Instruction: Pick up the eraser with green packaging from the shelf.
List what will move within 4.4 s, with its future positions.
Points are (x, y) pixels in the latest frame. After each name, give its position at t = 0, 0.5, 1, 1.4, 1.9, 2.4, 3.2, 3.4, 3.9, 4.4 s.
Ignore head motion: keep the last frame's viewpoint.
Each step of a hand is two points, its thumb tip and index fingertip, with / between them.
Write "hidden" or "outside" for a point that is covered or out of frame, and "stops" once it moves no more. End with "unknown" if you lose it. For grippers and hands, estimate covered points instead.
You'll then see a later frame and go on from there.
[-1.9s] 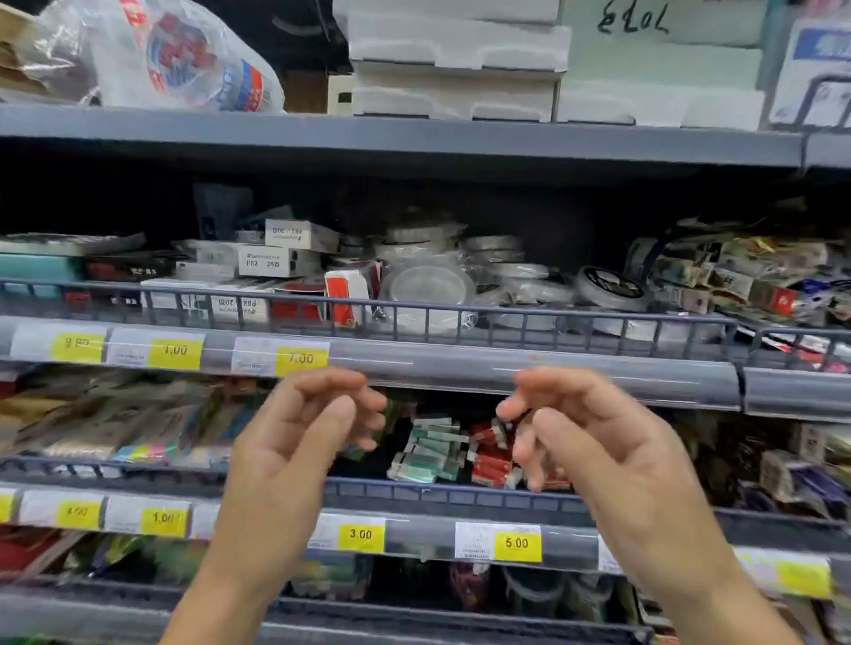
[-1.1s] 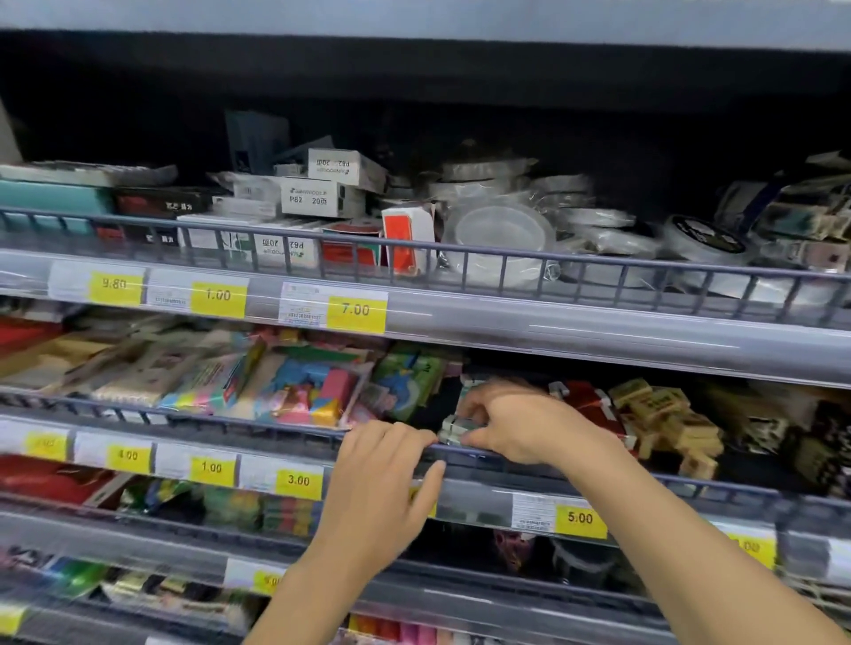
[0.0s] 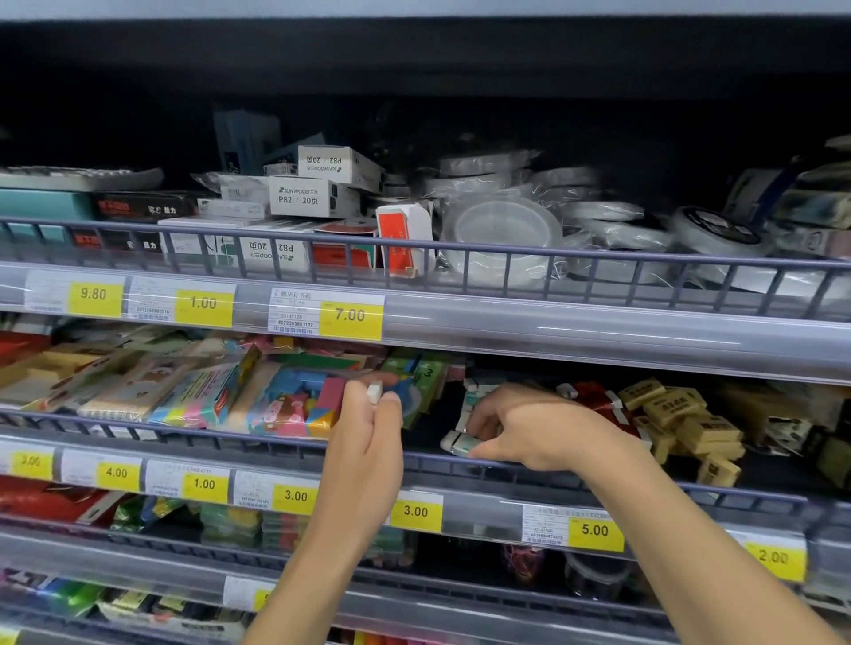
white eraser in green sleeve: (375, 392) (386, 395) (390, 399) (371, 396) (384, 386) (417, 379) (388, 374) (388, 371) (388, 383) (363, 379)
white eraser in green sleeve: (461, 443) (430, 401) (399, 409) (377, 399) (387, 391) (426, 388) (391, 379) (390, 378) (395, 377) (372, 374)
white eraser in green sleeve: (486, 423) (486, 423) (486, 423) (486, 423) (475, 435) (434, 389) (401, 383) (402, 382) (411, 381) (387, 379)
white eraser in green sleeve: hidden hidden hidden hidden hidden hidden (492, 406) (487, 398) (416, 368) (387, 369)
left hand: (390, 395)/(384, 420) (396, 378)/(435, 397) (418, 385)/(429, 395) (399, 386)/(405, 394) (415, 376)/(416, 404) (468, 387)/(454, 384) (427, 379)/(411, 412) (433, 379)/(432, 420) (436, 386)/(454, 390) (411, 376)/(419, 370)
right hand: (465, 450)/(466, 435) (426, 425)/(429, 397) (422, 435)/(410, 399) (488, 425)/(485, 395) (485, 435)/(474, 416) (445, 418)/(449, 399) (498, 408)/(491, 381) (494, 400)/(484, 385) (429, 399)/(433, 386) (486, 418)/(481, 394)

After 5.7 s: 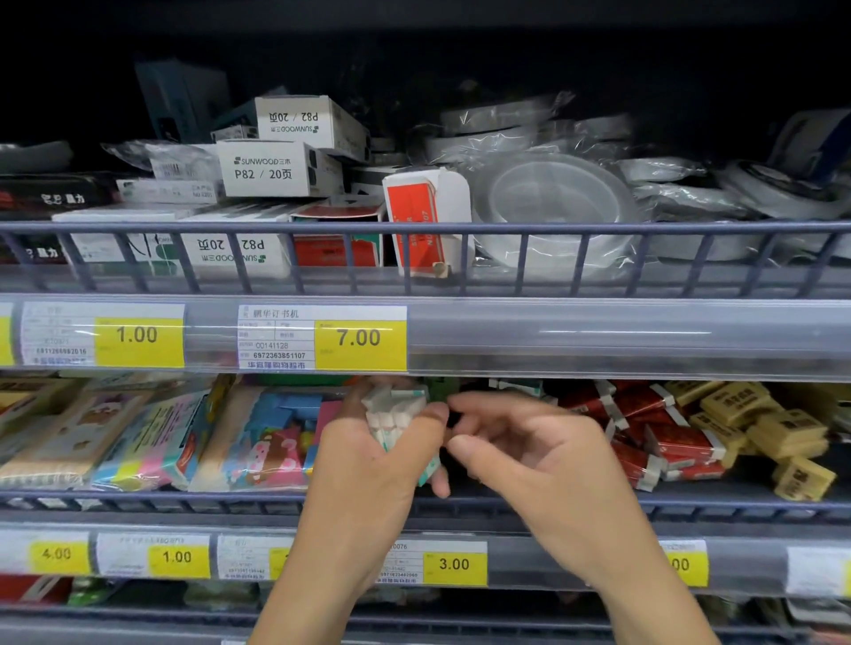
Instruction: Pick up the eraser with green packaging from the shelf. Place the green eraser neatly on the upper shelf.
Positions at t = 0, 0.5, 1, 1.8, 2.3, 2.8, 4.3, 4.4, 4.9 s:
white eraser in green sleeve: (379, 416) (372, 416) (359, 422) outside outside hidden outside outside outside
white eraser in green sleeve: (391, 419) (384, 420) (371, 425) outside outside hidden outside outside outside
white eraser in green sleeve: (403, 415) (397, 416) (384, 423) outside outside hidden outside outside outside
white eraser in green sleeve: (395, 403) (388, 403) (375, 408) hidden hidden hidden hidden hidden hidden
white eraser in green sleeve: (403, 396) (395, 395) (383, 401) outside outside hidden outside outside outside
white eraser in green sleeve: hidden (490, 472) (485, 421) outside outside outside outside outside outside
left hand: (441, 412)/(450, 437) (433, 420)/(422, 411) (417, 414)/(425, 441) outside outside unknown
right hand: (453, 440)/(444, 405) (478, 476)/(484, 447) (472, 431)/(469, 410) outside outside outside outside outside outside

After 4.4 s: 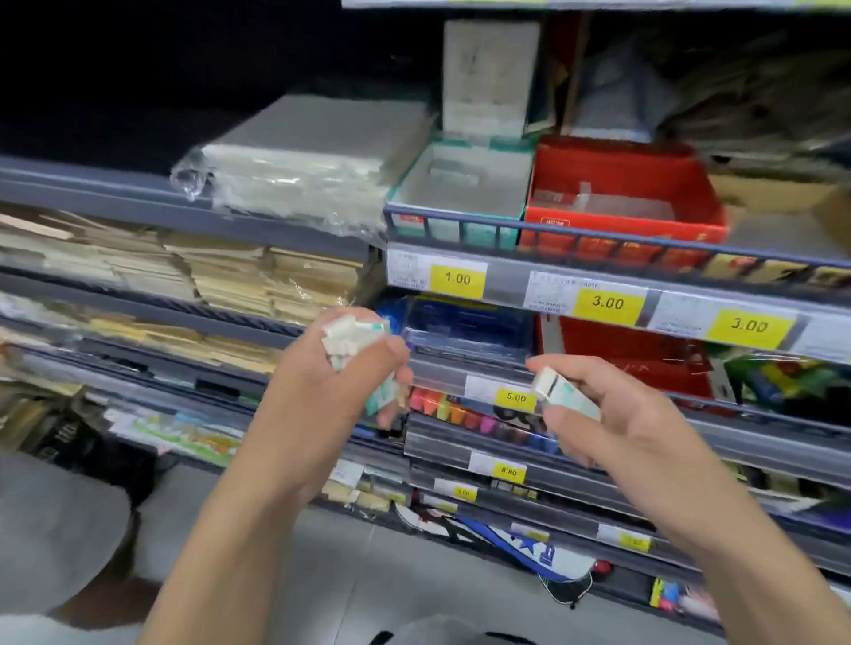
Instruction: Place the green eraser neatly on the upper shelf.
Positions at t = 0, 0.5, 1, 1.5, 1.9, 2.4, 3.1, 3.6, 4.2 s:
white eraser in green sleeve: (339, 344) (349, 171) (350, 150) (324, 129) (324, 133) (328, 127) (359, 156) (337, 147) (322, 150)
white eraser in green sleeve: (350, 344) (363, 173) (362, 150) (336, 130) (335, 134) (339, 128) (372, 153) (349, 146) (334, 150)
white eraser in green sleeve: (362, 343) (376, 172) (374, 148) (346, 128) (345, 132) (352, 127) (386, 152) (365, 144) (348, 148)
white eraser in green sleeve: (366, 331) (379, 136) (374, 112) (326, 81) (325, 89) (330, 81) (412, 105) (457, 77) (432, 158)
white eraser in green sleeve: (566, 395) (545, 164) (520, 132) (495, 160) (494, 165) hidden hidden hidden hidden
left hand: (399, 344)/(388, 330) (420, 180)/(406, 156) (414, 151)/(400, 135) (385, 131)/(376, 117) (380, 138)/(374, 123) (387, 140)/(384, 118) (422, 159)/(417, 154) (404, 158)/(384, 149) (384, 159)/(364, 157)
right hand: (546, 405)/(531, 369) (522, 177)/(514, 145) (509, 137)/(512, 127) (497, 167)/(502, 160) (502, 171)/(487, 173) (451, 144)/(449, 134) (448, 119)/(425, 93) (456, 94)/(454, 95) (445, 180)/(441, 166)

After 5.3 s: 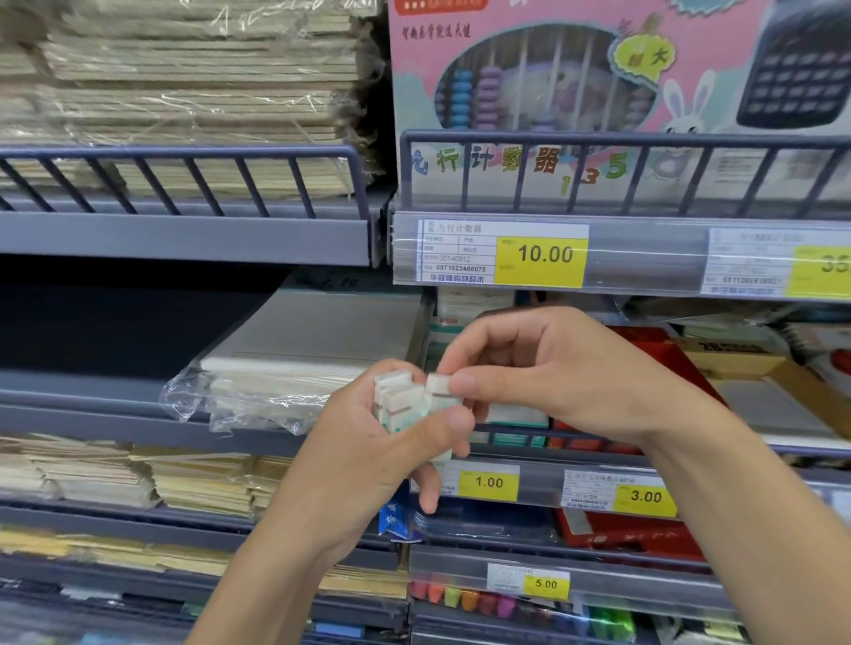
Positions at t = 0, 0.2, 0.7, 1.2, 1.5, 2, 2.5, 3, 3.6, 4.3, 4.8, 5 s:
white eraser in green sleeve: (395, 399) (395, 395) (386, 392) (380, 374) (381, 376) (382, 375) (385, 395) (383, 406) (362, 377) (366, 395) (371, 409) (380, 411)
white eraser in green sleeve: (404, 403) (404, 399) (397, 390) (392, 375) (392, 380) (393, 381) (400, 399) (389, 411) (367, 371) (379, 387) (392, 386) (404, 388)
white eraser in green sleeve: (411, 408) (399, 383) (389, 379) (396, 368) (397, 372) (398, 372) (418, 399) (443, 360) (463, 335) (445, 383) hidden hidden
white eraser in green sleeve: (443, 398) (456, 391) (517, 329) (510, 358) (503, 353) (503, 364) hidden hidden hidden hidden hidden hidden
left hand: (477, 417)/(445, 403) (464, 389)/(447, 400) (451, 376)/(420, 404) (422, 398)/(429, 379) (419, 396)/(425, 380) (416, 393)/(425, 380) (419, 353)/(441, 377) (409, 345)/(437, 385) (415, 352)/(413, 366) (377, 347)/(416, 366) (376, 345)/(418, 380) (385, 343)/(437, 365)
right hand: (460, 381)/(448, 379) (475, 362)/(463, 358) (510, 319)/(500, 317) (499, 365)/(492, 364) (493, 361)/(484, 349) (492, 373)/(485, 369) (447, 350)/(431, 338) (460, 358)/(459, 340) (479, 349)/(479, 347) (451, 385)/(444, 376) (437, 351)/(429, 346) (418, 368)/(402, 366)

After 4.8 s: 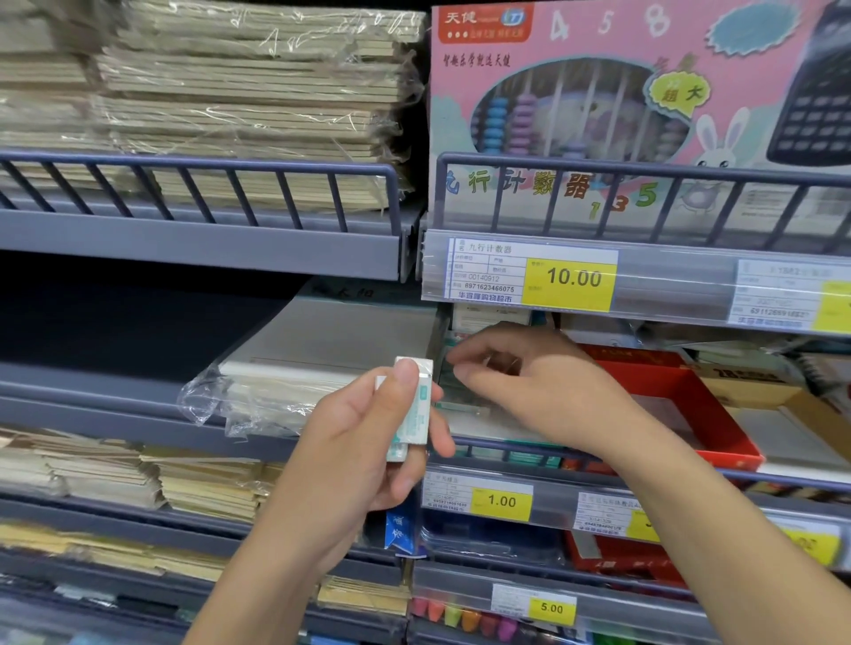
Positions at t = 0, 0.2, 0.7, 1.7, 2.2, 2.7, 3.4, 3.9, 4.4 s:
white eraser in green sleeve: (394, 423) (404, 425) (400, 392) (402, 408) (406, 411) (443, 403) (498, 362) (459, 409) (455, 421)
white eraser in green sleeve: (415, 400) (427, 403) (501, 350) (519, 391) (514, 397) hidden hidden hidden hidden
left hand: (403, 359)/(439, 395) (412, 358)/(458, 382) (436, 365)/(449, 399) (410, 387)/(432, 380) (412, 397)/(429, 381) (470, 404)/(465, 392) (428, 369)/(428, 362) (448, 444)/(452, 428) (445, 443)/(457, 419)
right hand: (455, 366)/(446, 361) (442, 384)/(424, 381) (499, 338)/(473, 342) (502, 396)/(490, 382) (515, 407)/(508, 402) (471, 394)/(453, 380) (519, 369)/(511, 358) (468, 407)/(467, 405) (466, 394)/(458, 387)

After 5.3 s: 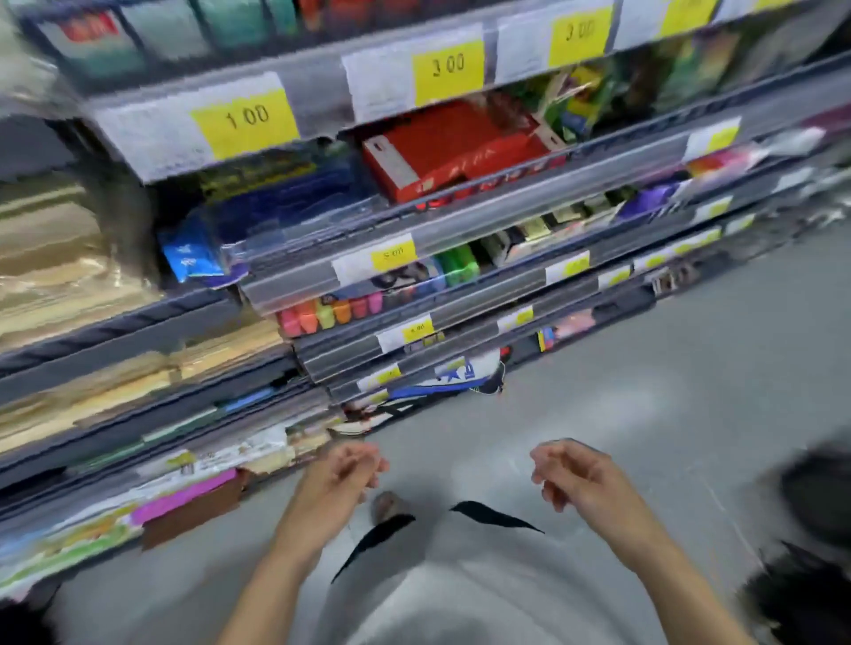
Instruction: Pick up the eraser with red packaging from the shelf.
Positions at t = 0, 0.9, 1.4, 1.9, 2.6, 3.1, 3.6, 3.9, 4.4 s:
left hand: (370, 459)/(379, 455) (599, 425)/(605, 424) (724, 298)/(730, 300) (795, 271)/(799, 273) outside outside outside outside outside
right hand: (539, 464)/(534, 468) (796, 474)/(789, 465) outside outside outside outside outside outside outside

